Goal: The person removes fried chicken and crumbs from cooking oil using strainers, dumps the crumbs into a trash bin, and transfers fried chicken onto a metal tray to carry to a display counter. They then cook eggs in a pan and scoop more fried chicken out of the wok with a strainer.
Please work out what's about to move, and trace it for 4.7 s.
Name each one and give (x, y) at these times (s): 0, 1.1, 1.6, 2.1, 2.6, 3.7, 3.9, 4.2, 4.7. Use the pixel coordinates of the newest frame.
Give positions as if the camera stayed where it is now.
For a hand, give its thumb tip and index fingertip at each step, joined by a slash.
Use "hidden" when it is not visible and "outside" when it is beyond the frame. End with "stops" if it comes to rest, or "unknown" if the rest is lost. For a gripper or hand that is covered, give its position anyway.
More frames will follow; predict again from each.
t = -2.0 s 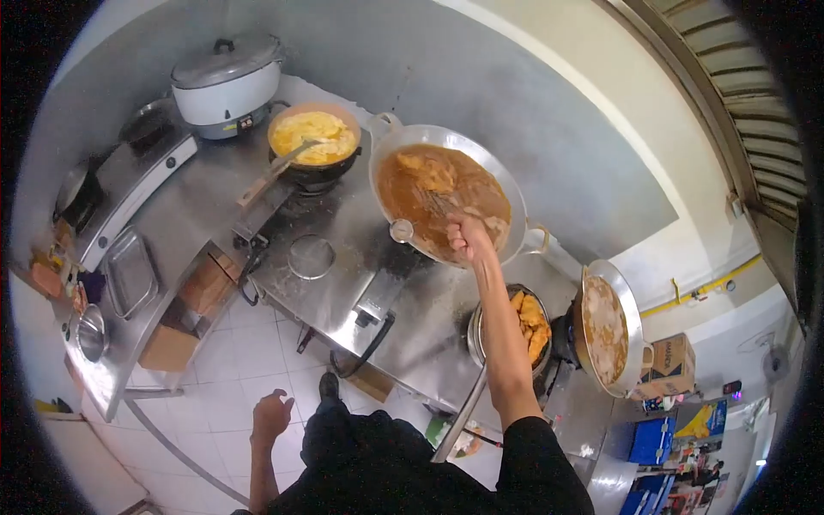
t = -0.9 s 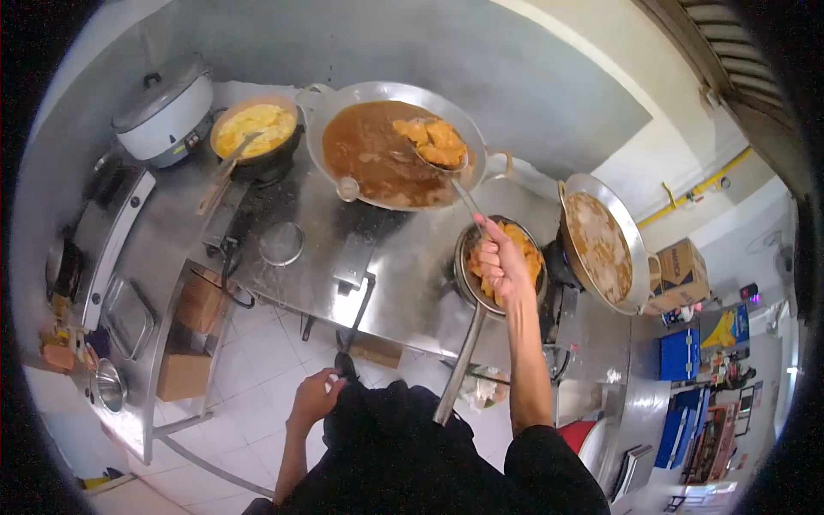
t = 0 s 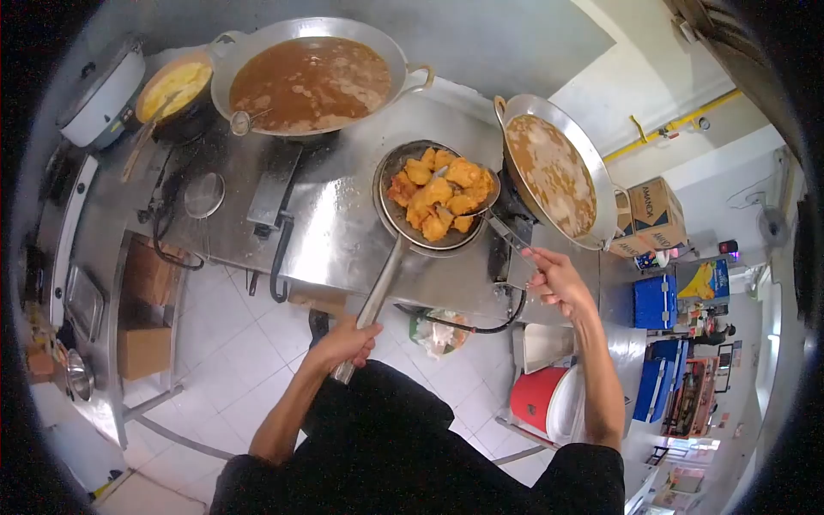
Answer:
small long-handled mesh skimmer: (474, 191) (485, 200) (495, 211) (506, 207) (507, 211) (483, 196) (501, 151) (601, 154) (591, 202)
large mesh strainer with thick steel handle: (431, 197) (423, 180) (438, 186) (433, 195) (436, 195) (400, 197) (409, 197) (439, 198) (436, 197)
pile of golden fried chicken pieces: (429, 197) (425, 178) (437, 183) (433, 190) (434, 191) (402, 196) (411, 194) (439, 196) (437, 197)
left hand: (381, 323)/(373, 327) (346, 297)/(339, 306) (343, 300)/(320, 281) (365, 278)/(341, 268) (366, 277)/(341, 269) (344, 313)/(327, 322) (357, 306)/(340, 313) (395, 281)/(377, 285) (395, 281)/(371, 283)
right hand: (532, 252)/(519, 249) (554, 286)/(541, 285) (555, 301)/(543, 298) (555, 307)/(543, 303) (554, 309)/(542, 306) (531, 293)/(531, 268) (544, 283)/(545, 258) (624, 246)/(624, 233) (599, 222)/(596, 223)

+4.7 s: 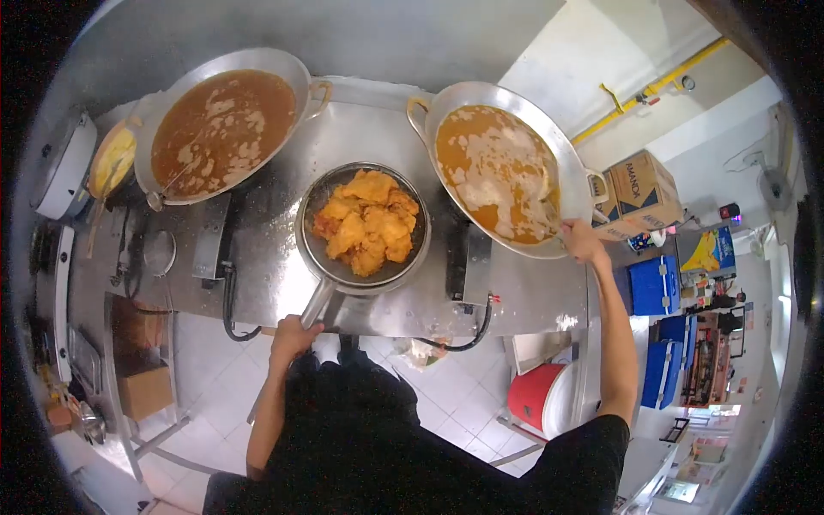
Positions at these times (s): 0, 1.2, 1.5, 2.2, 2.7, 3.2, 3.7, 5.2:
small long-handled mesh skimmer: (551, 200) (528, 157) (501, 154) (405, 218) (542, 121) (561, 192) (486, 184) (401, 206)
large mesh strainer with thick steel handle: (364, 224) (363, 226) (355, 228) (313, 252) (359, 236) (358, 233) (354, 232) (323, 258)
pile of golden fried chicken pieces: (367, 223) (366, 223) (357, 225) (316, 248) (359, 234) (360, 230) (357, 227) (325, 254)
left hand: (323, 325)/(303, 327) (317, 324)/(303, 329) (304, 341)/(294, 343) (268, 379)/(254, 386) (305, 346)/(295, 346) (310, 337)/(300, 338) (320, 336)/(307, 341) (275, 380)/(264, 387)
right hand: (562, 224)/(559, 225) (587, 230)/(577, 226) (572, 259)/(559, 256) (494, 319)/(483, 292) (582, 265)/(583, 246) (596, 239)/(590, 232) (526, 219)/(518, 217) (501, 309)/(488, 280)

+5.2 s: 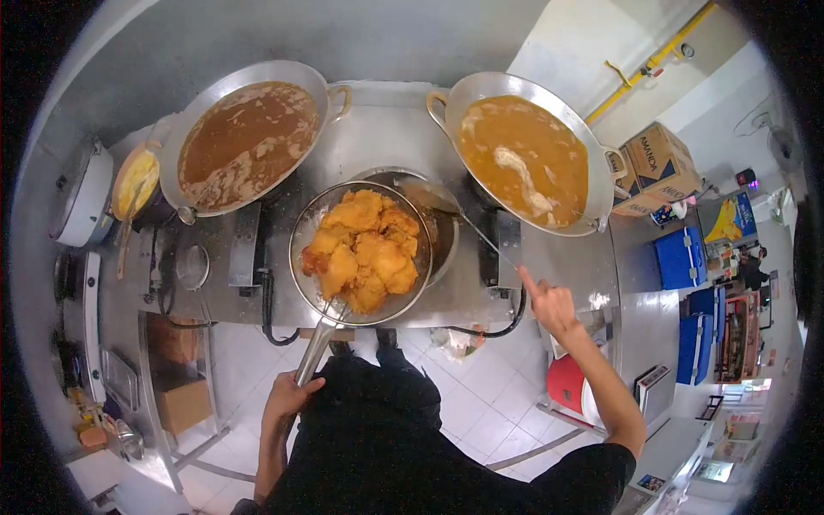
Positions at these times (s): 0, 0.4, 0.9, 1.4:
small long-handled mesh skimmer: (431, 197) (529, 103) (577, 161) (503, 145)
large mesh strainer with thick steel handle: (360, 254) (385, 235) (394, 220) (379, 215)
pile of golden fried chicken pieces: (362, 250) (387, 234) (396, 217) (382, 211)
left hand: (322, 377)/(310, 385) (346, 342)/(335, 346) (363, 322)/(352, 328) (356, 319)/(346, 324)
right hand: (536, 288)/(522, 261) (603, 230)/(600, 215) (613, 213)/(609, 208) (548, 191)/(541, 195)

